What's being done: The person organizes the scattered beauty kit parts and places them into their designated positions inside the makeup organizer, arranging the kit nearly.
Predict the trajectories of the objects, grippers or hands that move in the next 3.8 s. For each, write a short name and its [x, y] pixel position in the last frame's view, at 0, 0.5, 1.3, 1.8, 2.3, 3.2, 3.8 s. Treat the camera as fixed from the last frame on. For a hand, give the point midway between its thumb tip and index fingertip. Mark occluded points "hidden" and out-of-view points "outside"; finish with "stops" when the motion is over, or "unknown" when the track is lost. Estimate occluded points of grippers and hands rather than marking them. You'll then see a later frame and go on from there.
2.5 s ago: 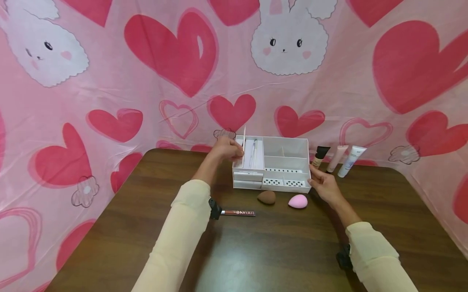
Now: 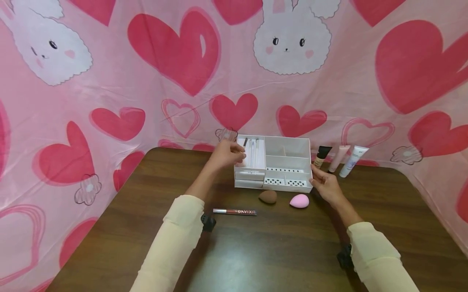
right hand: [312, 173] [312, 172] [313, 173] [313, 172] [310, 170] [240, 209] [231, 214]

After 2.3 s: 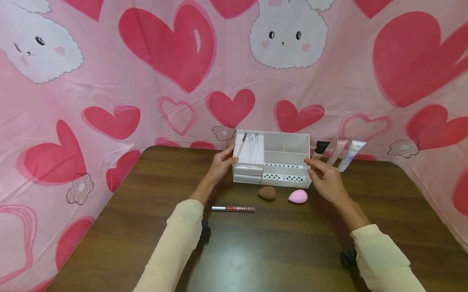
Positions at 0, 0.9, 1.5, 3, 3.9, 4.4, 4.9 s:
red lip pencil with silver cap: [233, 208] [233, 208] [233, 208] [250, 181] [277, 156] [282, 152] [281, 155]
right hand: [309, 166] [239, 206] [230, 211] [249, 185] [277, 160] [284, 153] [283, 157]

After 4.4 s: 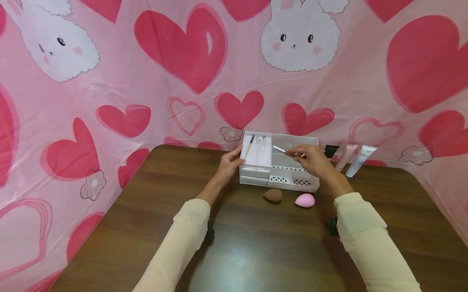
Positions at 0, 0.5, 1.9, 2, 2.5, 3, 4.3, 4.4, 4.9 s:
red lip pencil with silver cap: [290, 154] [289, 158] [287, 168] [286, 168] [287, 167] hidden hidden hidden hidden
right hand: [292, 156] [291, 159] [291, 167] [290, 168] [289, 169] [290, 170] [290, 173] [288, 177] [278, 194]

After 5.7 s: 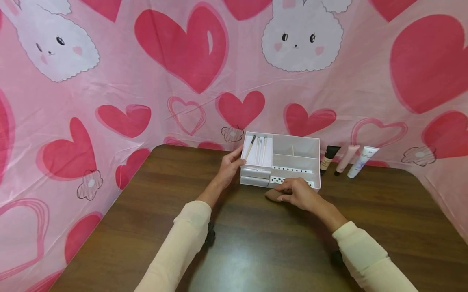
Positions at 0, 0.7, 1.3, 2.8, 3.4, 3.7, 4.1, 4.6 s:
brown makeup sponge: [274, 195] [277, 191] [286, 175] [278, 177] stops
right hand: [276, 196] [281, 192] [291, 177] [283, 179] [283, 179] [286, 178] [297, 182] [313, 195]

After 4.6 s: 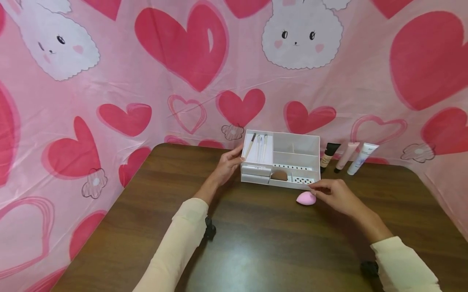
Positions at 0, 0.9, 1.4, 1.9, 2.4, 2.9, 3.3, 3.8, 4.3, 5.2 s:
pink makeup sponge: [306, 198] [306, 198] [307, 198] [308, 194] [308, 180] [301, 175] stops
right hand: [313, 192] [312, 199] [312, 199] [314, 195] [315, 180] [307, 176] [307, 176] [306, 178] [307, 179] [310, 171]

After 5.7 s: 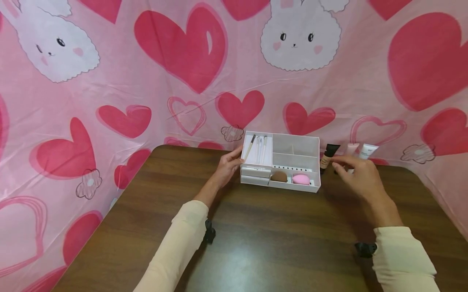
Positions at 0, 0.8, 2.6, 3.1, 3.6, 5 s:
white cosmetic tube: [365, 154] [365, 154] [367, 153] [369, 142] [380, 126] [310, 120]
right hand: [336, 164] [384, 143] [379, 143] [380, 131] [391, 110] [314, 106]

